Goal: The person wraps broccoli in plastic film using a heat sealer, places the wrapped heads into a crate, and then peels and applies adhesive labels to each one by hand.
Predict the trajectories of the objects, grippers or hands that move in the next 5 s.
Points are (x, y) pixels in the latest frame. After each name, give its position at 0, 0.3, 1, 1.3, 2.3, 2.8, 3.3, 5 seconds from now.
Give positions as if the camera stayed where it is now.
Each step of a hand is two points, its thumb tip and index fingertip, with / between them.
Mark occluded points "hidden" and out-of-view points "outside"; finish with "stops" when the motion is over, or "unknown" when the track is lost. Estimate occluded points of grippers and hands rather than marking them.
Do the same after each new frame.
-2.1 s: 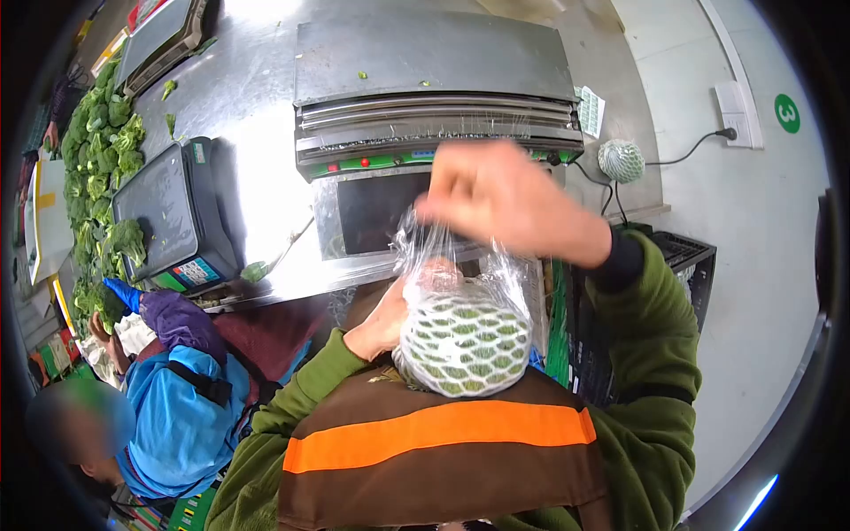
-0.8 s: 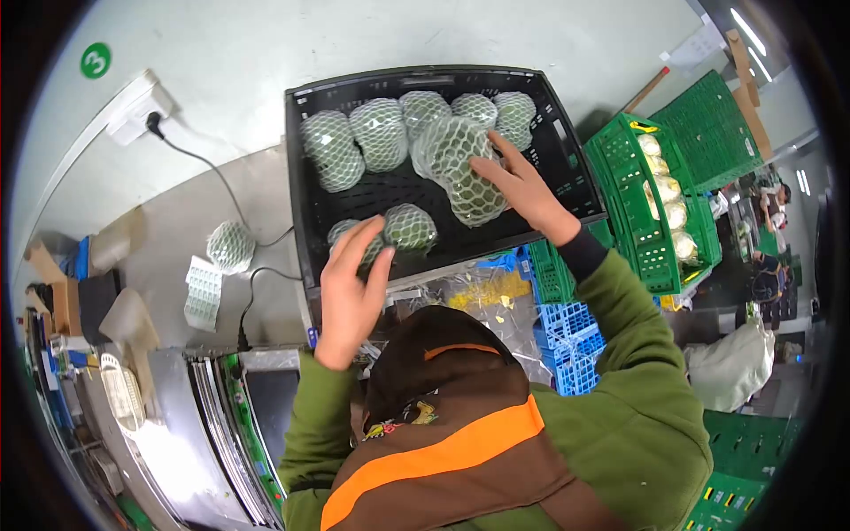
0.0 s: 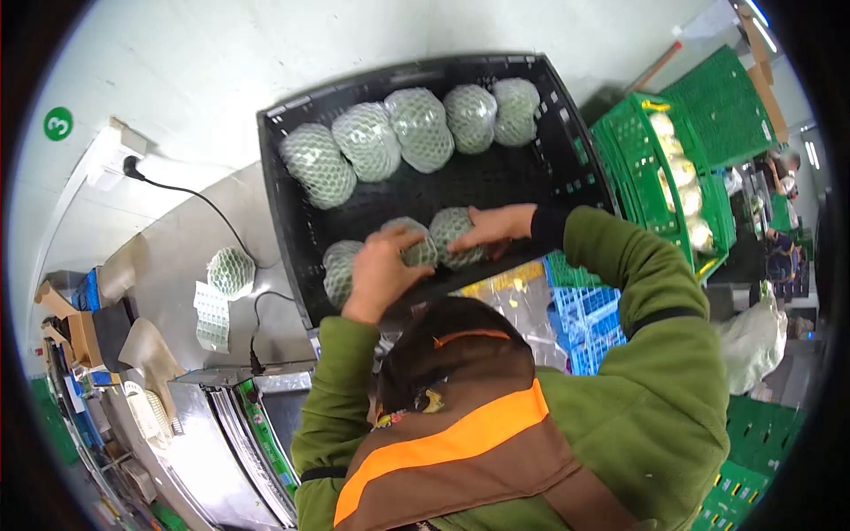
left hand: (425, 273)/(420, 238) (428, 273)/(421, 240) (338, 281)/(324, 268) (316, 317)/(310, 309) unknown
right hand: (450, 250)/(469, 229) (456, 249)/(443, 245) (430, 237)/(437, 212) (405, 277)/(403, 263) unknown

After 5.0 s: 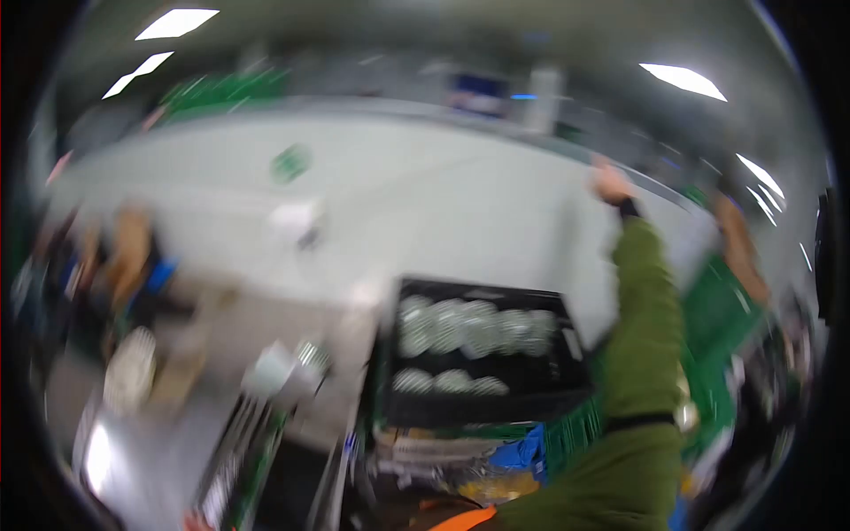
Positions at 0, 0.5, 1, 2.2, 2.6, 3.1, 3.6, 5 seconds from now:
left hand: (196, 527)/(186, 519) outside unknown
right hand: (575, 177)/(569, 162) (250, 497)/(224, 493) unknown

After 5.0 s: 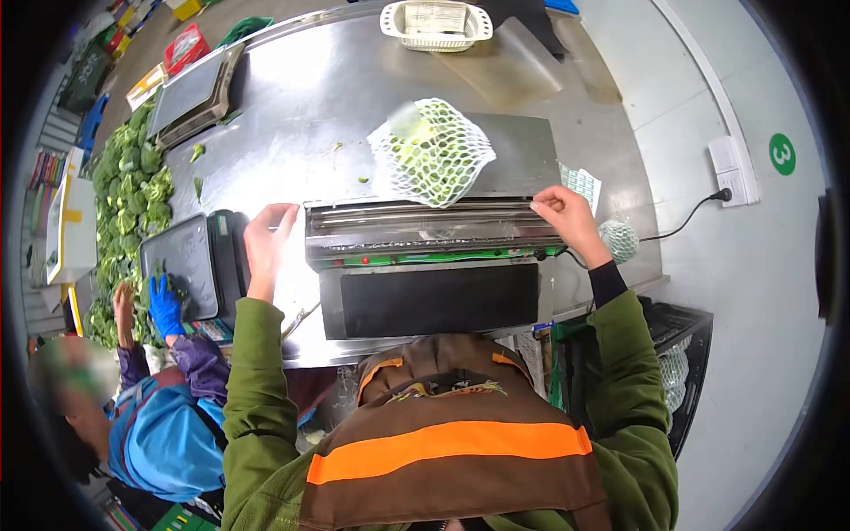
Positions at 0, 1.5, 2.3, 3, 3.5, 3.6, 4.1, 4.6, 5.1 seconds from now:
broccoli in white foam net: (432, 153) (432, 153) (421, 260) (428, 361) (426, 354) (432, 361) (453, 411) (442, 430) (488, 405)
clear plastic film sheet: (418, 212) (408, 215) (425, 253) (433, 356) (423, 329) (428, 333) (456, 397) (441, 417) hidden
left hand: (295, 206)/(292, 204) (278, 205)/(287, 202) (391, 259)/(399, 221) (367, 355)/(370, 371) (406, 362)/(406, 358) (418, 369)/(422, 356) (426, 376)/(444, 385) (427, 401)/(443, 390) (480, 451)/(506, 382)
right hand: (531, 201)/(535, 195) (539, 192)/(534, 190) (480, 246)/(456, 226) (498, 358)/(494, 370) (442, 350)/(432, 351) (437, 362)/(426, 365) (469, 375)/(458, 373) (428, 366)/(439, 365) (533, 418)/(513, 397)

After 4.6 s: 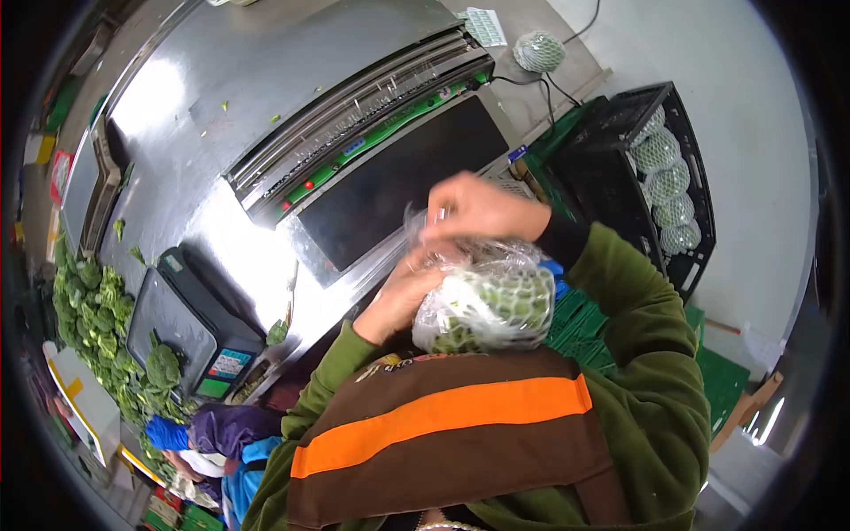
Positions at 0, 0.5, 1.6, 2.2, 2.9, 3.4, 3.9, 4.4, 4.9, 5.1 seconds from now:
broccoli in white foam net: (486, 300) (516, 247) (640, 254) hidden hidden hidden hidden hidden hidden hidden
broccoli in white foam net: hidden hidden hidden (155, 443) (125, 368) (140, 360) (160, 345) (157, 126) (309, 52) (302, 53)
left hand: (450, 271)/(459, 253) (538, 290)/(516, 205) (659, 241)/(656, 240) (661, 191)/(662, 186) (120, 372)/(111, 378) (144, 372)/(142, 372) (151, 365)/(161, 366) (131, 129)/(135, 134) (287, 22)/(283, 36) (227, 53)/(221, 60)
right hand: (428, 235)/(438, 229) (565, 235)/(532, 222) (657, 254)/(653, 251) (688, 167)/(686, 159) (165, 282)/(162, 268) (130, 358)/(120, 344) (142, 333)/(141, 312) (157, 109)/(167, 93) (331, 36)/(332, 40) (393, 38)/(397, 40)

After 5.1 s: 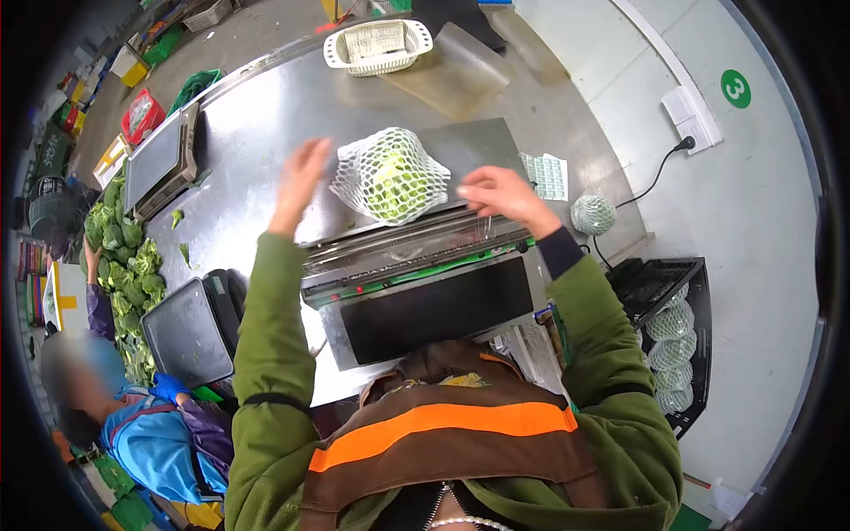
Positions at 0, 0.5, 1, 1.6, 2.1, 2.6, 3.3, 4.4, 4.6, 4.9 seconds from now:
broccoli in white foam net: (392, 177) (392, 177) (392, 177) (393, 182) (438, 347) (443, 348) (445, 366) (446, 432) (423, 424) (449, 382)
clear plastic film sheet: hidden (402, 241) (391, 216) (396, 186) (434, 331) (436, 343) (443, 344) (447, 427) hidden hidden
left hand: (328, 151)/(321, 148) (310, 275)/(316, 264) (273, 214)/(272, 212) (351, 207)/(373, 161) (396, 350)/(405, 355) (367, 352)/(377, 367) (443, 370)/(440, 353) (433, 405)/(404, 366) (380, 415)/(411, 395) (417, 367)/(440, 352)
right hand: (468, 198)/(471, 195) (497, 222)/(494, 214) (501, 155)/(500, 157) (434, 185)/(413, 151) (477, 327)/(471, 345) (511, 324)/(512, 340) (444, 378)/(434, 381) (424, 394)/(421, 393) (400, 431)/(387, 400) (463, 376)/(468, 350)

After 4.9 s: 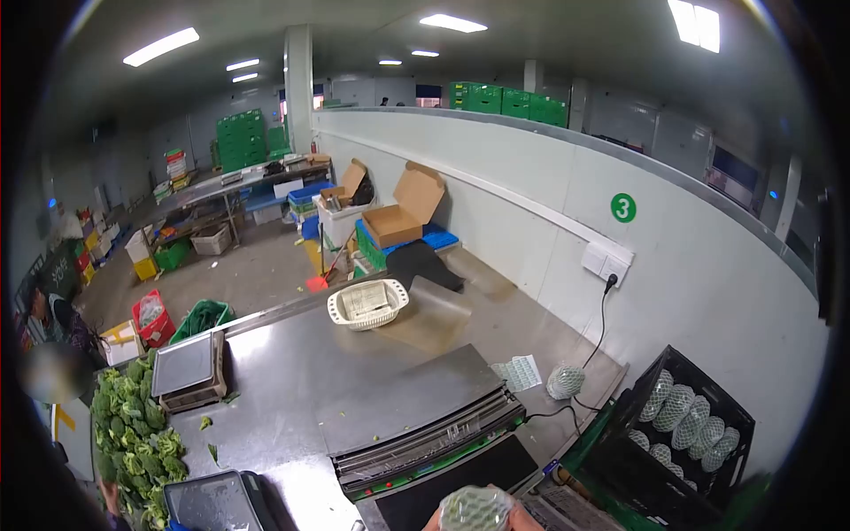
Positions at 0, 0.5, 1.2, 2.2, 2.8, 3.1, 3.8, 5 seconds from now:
broccoli in white foam net: (691, 485) (691, 485) (691, 485) hidden (687, 489) (684, 492) (693, 467) (693, 467)
broccoli in white foam net: (475, 511) (629, 456) (748, 442) (701, 495) (698, 501) (698, 500) (709, 470) (709, 470)
small blue label pack: hidden hidden hidden hidden hidden hidden (554, 463) (616, 474)
left hand: (447, 501)/(463, 494) (622, 465)/(610, 452) (707, 444)/(709, 433) unknown
right hand: (487, 510)/(487, 496) (646, 454)/(642, 442) (745, 453)/(758, 444) (699, 496)/(713, 494) (703, 495)/(711, 500) (704, 494)/(711, 499) (656, 483)/(648, 482) (638, 464)/(638, 447)

